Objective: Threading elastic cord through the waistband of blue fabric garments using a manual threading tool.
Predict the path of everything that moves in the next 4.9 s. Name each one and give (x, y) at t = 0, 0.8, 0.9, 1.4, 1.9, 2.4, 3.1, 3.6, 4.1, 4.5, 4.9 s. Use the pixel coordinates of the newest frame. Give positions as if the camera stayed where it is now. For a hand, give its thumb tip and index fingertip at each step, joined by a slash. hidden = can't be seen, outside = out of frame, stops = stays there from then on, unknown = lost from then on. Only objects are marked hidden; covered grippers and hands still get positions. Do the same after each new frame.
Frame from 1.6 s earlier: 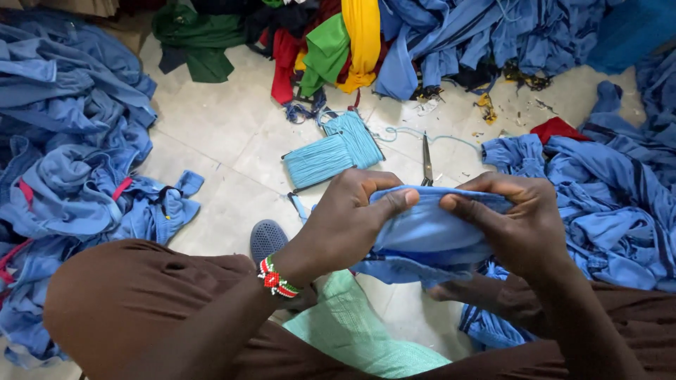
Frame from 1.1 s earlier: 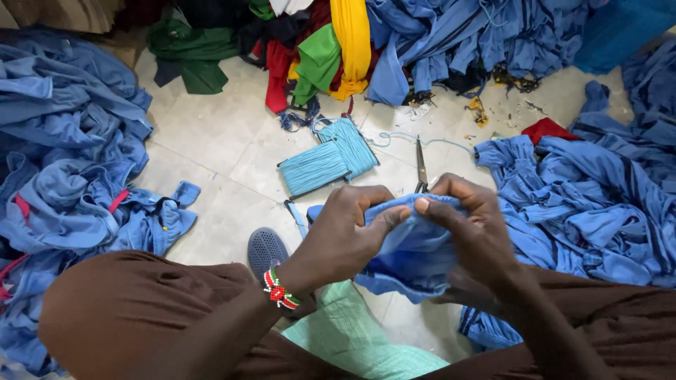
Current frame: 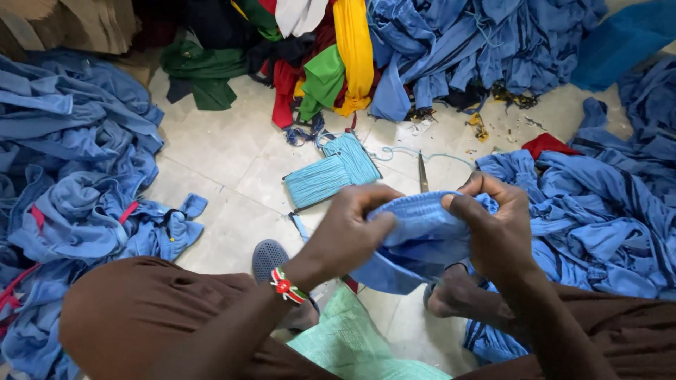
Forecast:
blue trousers with dark stripes: (414, 239) (433, 239) (441, 231) (427, 199) (401, 212) (402, 221) (407, 219) (414, 249) (419, 224) (431, 208) (405, 219)
light blue cord: (441, 155) (441, 155) (441, 155) (441, 155) (441, 155) (441, 155) (441, 155) (441, 155) (441, 155) (441, 155) (433, 194)
left hand: (387, 222)/(409, 215) (431, 200)/(402, 236) (423, 196)/(399, 234) (424, 213)/(411, 259) (386, 179)/(386, 182) (350, 192)/(381, 168) (358, 202)/(399, 174) (408, 205)/(408, 211) (395, 171)/(376, 216) (429, 194)/(419, 235) (410, 177)/(408, 188)
right hand: (439, 197)/(446, 204) (483, 192)/(474, 220) (515, 178)/(511, 197) (467, 165)/(471, 157) (417, 174)/(432, 159) (431, 175)/(433, 161) (441, 172)/(445, 165) (419, 179)/(419, 212) (468, 175)/(465, 189) (465, 194)/(470, 188) (436, 231)/(420, 183)

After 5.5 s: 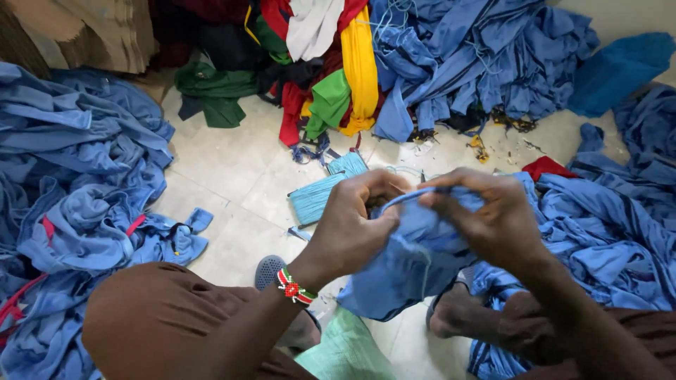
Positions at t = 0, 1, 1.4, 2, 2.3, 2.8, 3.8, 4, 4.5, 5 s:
blue trousers with dark stripes: (412, 251) (407, 240) (410, 261) (326, 226) (345, 190) (375, 261) (423, 258) (403, 263) (366, 259) (393, 225)
thin metal threading tool: hidden hidden hidden hidden hidden hidden (473, 172) (458, 187) hidden hidden
light blue cord: (425, 264) (379, 245) (433, 176) (433, 176) (433, 176) (433, 176) (457, 197) (446, 212) (410, 173) (369, 187)
left hand: (392, 213)/(406, 191) (372, 227)/(400, 197) (413, 217)/(420, 217) (378, 190)/(378, 161) (361, 188)/(353, 160) (408, 190)/(408, 199) (428, 230)/(397, 266) (410, 222)/(375, 262) (390, 212)/(394, 204) (365, 188)/(370, 180)
right hand: (427, 205)/(428, 188) (418, 205)/(424, 199) (434, 207)/(440, 211) (359, 208)/(357, 200) (348, 242)/(339, 205) (405, 183)/(381, 171) (503, 156)/(496, 158) (487, 174)/(485, 167) (449, 164)/(441, 170) (424, 192)/(450, 176)

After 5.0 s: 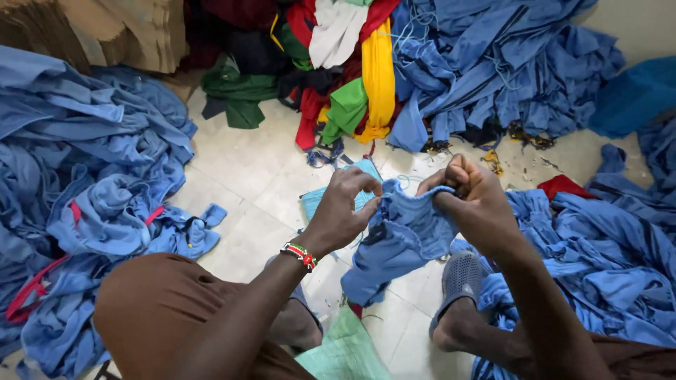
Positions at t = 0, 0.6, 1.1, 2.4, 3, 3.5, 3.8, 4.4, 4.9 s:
blue trousers with dark stripes: (401, 234) (404, 230) (411, 218) (365, 232) (385, 237) (379, 227) stops
large metal scissors: (451, 204) (451, 204) (451, 204) (451, 204) (451, 204) (450, 157) (463, 162) (450, 194) (350, 230)
light blue cord: (380, 196) (377, 200) (381, 227) (314, 205) (380, 216) (380, 218) (379, 216) (376, 218) (334, 212)
left hand: (376, 197)/(381, 189) (364, 189)/(366, 184) (347, 169)/(349, 160) (270, 172)/(283, 172) (373, 211)/(373, 221) (376, 223)/(375, 231) (370, 218)/(370, 225) (363, 218)/(365, 225) (301, 212)/(305, 217)
right hand: (433, 204)/(460, 189) (450, 195)/(473, 189) (469, 185)/(498, 179) (441, 248)/(454, 242) (443, 255)/(460, 249) (440, 246)/(455, 237) (441, 242)/(457, 237) (449, 250)/(454, 254) (388, 276)/(394, 275)

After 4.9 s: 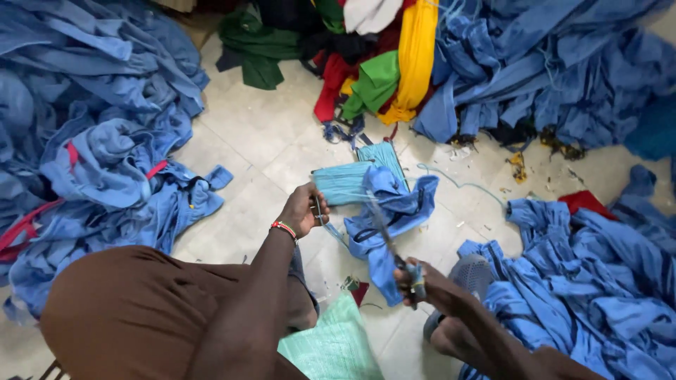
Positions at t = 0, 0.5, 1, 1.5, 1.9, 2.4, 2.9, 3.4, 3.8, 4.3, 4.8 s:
blue trousers with dark stripes: (393, 216) (393, 216) (393, 216) (393, 216) (393, 216) (412, 162) hidden hidden hidden hidden hidden
large metal scissors: (393, 251) (319, 217) (461, 218) (454, 229) (455, 235) (459, 246) stops
thin metal threading tool: (318, 209) hidden hidden hidden hidden hidden (416, 134) (459, 179) (466, 180) (476, 183) (531, 209)
light blue cord: (354, 196) (322, 233) (333, 248) (472, 180) (472, 180) (360, 261) (464, 179) (465, 196) (472, 174) (476, 231) (512, 235)
left hand: (318, 191)/(322, 197) (309, 201)/(311, 207) (331, 219)/(335, 224) (348, 230)/(352, 236) (353, 229)/(356, 235) (343, 237)/(346, 247) (444, 163)/(441, 166) (477, 171)/(481, 174) (463, 183)/(479, 174) (491, 189)/(493, 167) (543, 203)/(549, 201)
right hand: (399, 275)/(404, 274) (343, 231)/(347, 234) (437, 243)/(455, 244) (431, 251)/(452, 254) (433, 248)/(454, 258) (462, 148)/(456, 131) (517, 93)/(474, 93) (480, 193)/(467, 209) (517, 184)/(492, 201) (521, 179)/(499, 183) (577, 192)/(562, 183)

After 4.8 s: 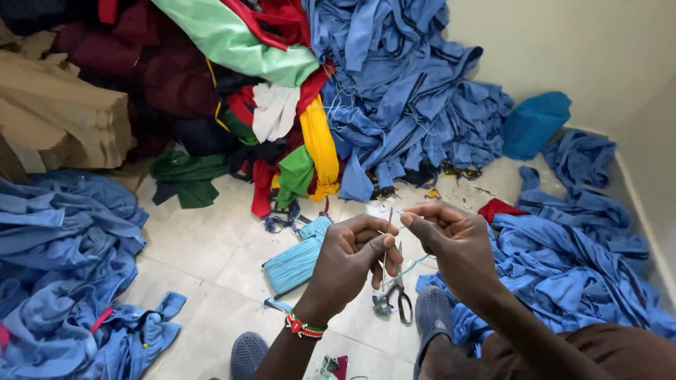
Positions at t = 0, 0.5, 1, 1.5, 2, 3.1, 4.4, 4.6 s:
thin metal threading tool: (387, 245) (390, 251) (392, 249) (394, 249) (396, 239) (404, 242) (480, 210) hidden
light blue cord: (414, 264) (411, 265) (408, 270) (410, 264) (407, 274) (408, 277) (439, 231) (461, 231)
left hand: (391, 238)/(396, 235) (394, 240)/(400, 244) (394, 243)/(401, 248) (395, 243)/(402, 248) (395, 244)/(402, 253) (396, 251)/(404, 254) (397, 252)/(411, 245) (407, 252)/(415, 247)
right hand: (410, 222)/(403, 217) (407, 224)/(401, 221) (410, 224)/(402, 222) (414, 221)/(405, 220) (412, 225)/(402, 227) (413, 240)/(412, 231) (481, 208)/(494, 207) (524, 204)/(528, 206)

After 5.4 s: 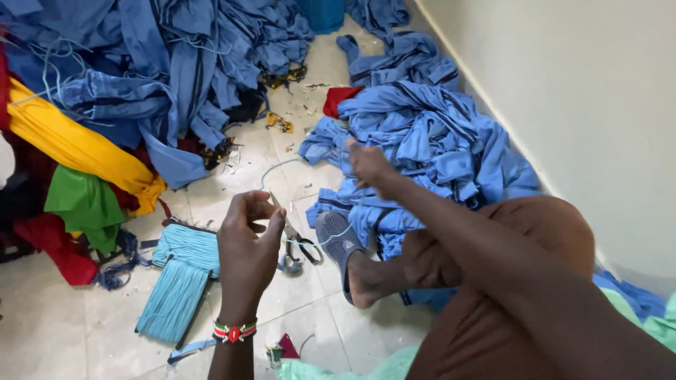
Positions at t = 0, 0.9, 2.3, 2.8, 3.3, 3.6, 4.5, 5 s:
blue trousers with dark stripes: (370, 169) (397, 132) (122, 368) (178, 364) (184, 377) outside outside outside
thin metal threading tool: hidden (378, 57) (91, 243) (0, 228) (132, 188) (88, 182) (193, 295) (181, 319)
light blue cord: (322, 241) (305, 186) (217, 293) (119, 216) (196, 169) (248, 276) (280, 287) (246, 323)
left hand: (283, 215)/(269, 200) (265, 202)/(264, 204) (61, 368)/(58, 284) outside/(82, 315) outside/(64, 370) outside/(128, 304) outside/(188, 365) outside/(165, 346)
right hand: (370, 152)/(363, 159) (392, 75)/(409, 75) (158, 307)/(184, 275) (102, 255)/(162, 245) (231, 218)/(218, 198) (206, 237)/(193, 211) (223, 265)/(239, 263) (227, 289)/(218, 288)

